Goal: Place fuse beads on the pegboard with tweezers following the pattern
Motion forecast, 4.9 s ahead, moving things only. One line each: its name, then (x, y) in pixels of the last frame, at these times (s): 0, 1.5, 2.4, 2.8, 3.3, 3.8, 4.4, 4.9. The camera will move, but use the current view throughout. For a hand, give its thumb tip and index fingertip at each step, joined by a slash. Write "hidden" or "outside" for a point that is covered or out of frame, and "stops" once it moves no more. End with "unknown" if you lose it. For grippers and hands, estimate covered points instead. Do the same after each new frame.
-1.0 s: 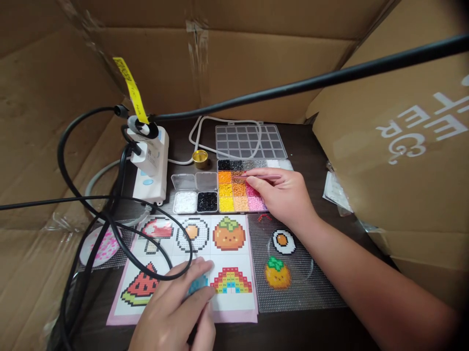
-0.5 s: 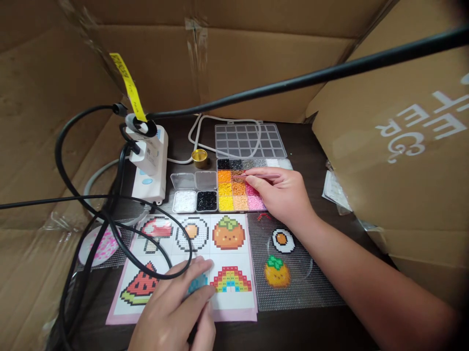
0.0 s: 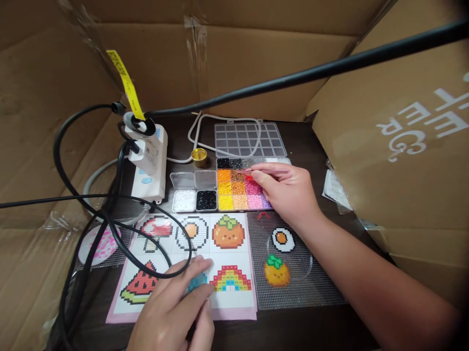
pink tweezers: (264, 172) (301, 219) (298, 221) (297, 220) (298, 219) (299, 219) (305, 216) (299, 156)
right hand: (251, 171)/(248, 170) (292, 215)/(288, 212) (286, 216)/(280, 215) (285, 216)/(280, 214) (288, 214)/(282, 213) (287, 215)/(282, 213) (295, 213)/(288, 210) (281, 156)/(274, 156)

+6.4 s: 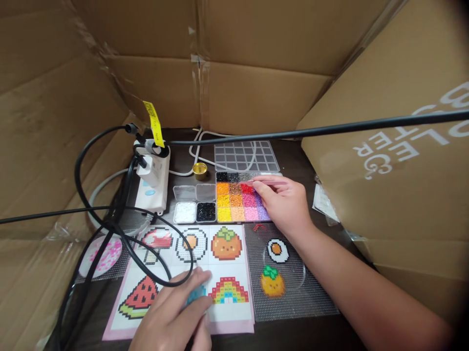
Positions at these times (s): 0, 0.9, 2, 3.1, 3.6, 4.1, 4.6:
pink tweezers: (264, 183) (295, 231) (294, 233) (293, 236) (298, 230) stops
right hand: (253, 181)/(249, 183) (284, 230)/(279, 229) (285, 229)/(278, 231) (284, 232)/(278, 236) (288, 227)/(282, 227) stops

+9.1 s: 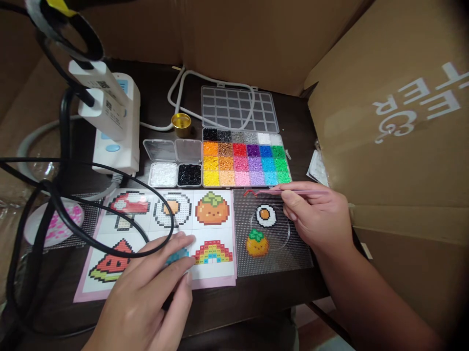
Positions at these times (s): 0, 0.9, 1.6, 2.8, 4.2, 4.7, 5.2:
pink tweezers: (293, 191) (297, 189) (296, 189) (313, 148) (251, 143) stops
left hand: (180, 276)/(196, 261) (183, 274)/(199, 267) (181, 273)/(195, 271) (179, 273)/(196, 269) (181, 270)/(197, 265) stops
right hand: (279, 189)/(274, 190) (288, 187)/(285, 186) (285, 188)/(285, 186) (293, 149)/(283, 150) (241, 141)/(235, 143) stops

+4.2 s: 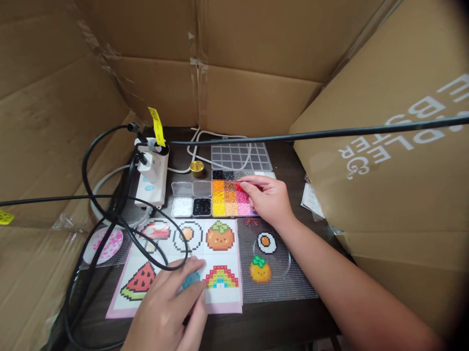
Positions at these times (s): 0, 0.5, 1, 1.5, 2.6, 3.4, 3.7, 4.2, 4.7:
pink tweezers: (249, 182) (247, 183) (248, 183) (256, 181) (279, 217) (278, 217) (279, 216) stops
right hand: (241, 181)/(237, 182) (240, 183)/(236, 183) (240, 182)/(236, 184) (247, 180)/(243, 181) (271, 218)/(266, 219) (270, 218)/(265, 217) (270, 216)/(266, 217) stops

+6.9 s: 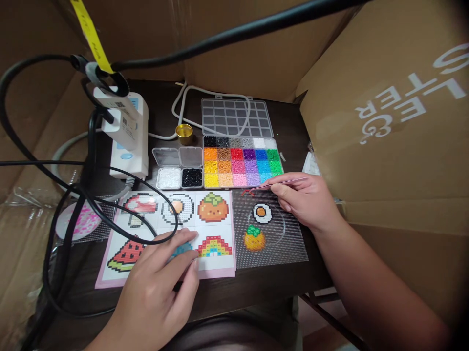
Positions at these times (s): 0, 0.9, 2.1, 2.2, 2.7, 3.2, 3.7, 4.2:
pink tweezers: (278, 184) (278, 183) (278, 184) (278, 184) (279, 184) (292, 174) (296, 171) (294, 170)
right hand: (269, 185)/(265, 185) (268, 184)/(265, 184) (267, 185)/(264, 185) (267, 185)/(264, 185) (270, 184)/(266, 184) (279, 174)/(274, 174) (290, 168)/(286, 168) (287, 167)/(285, 167)

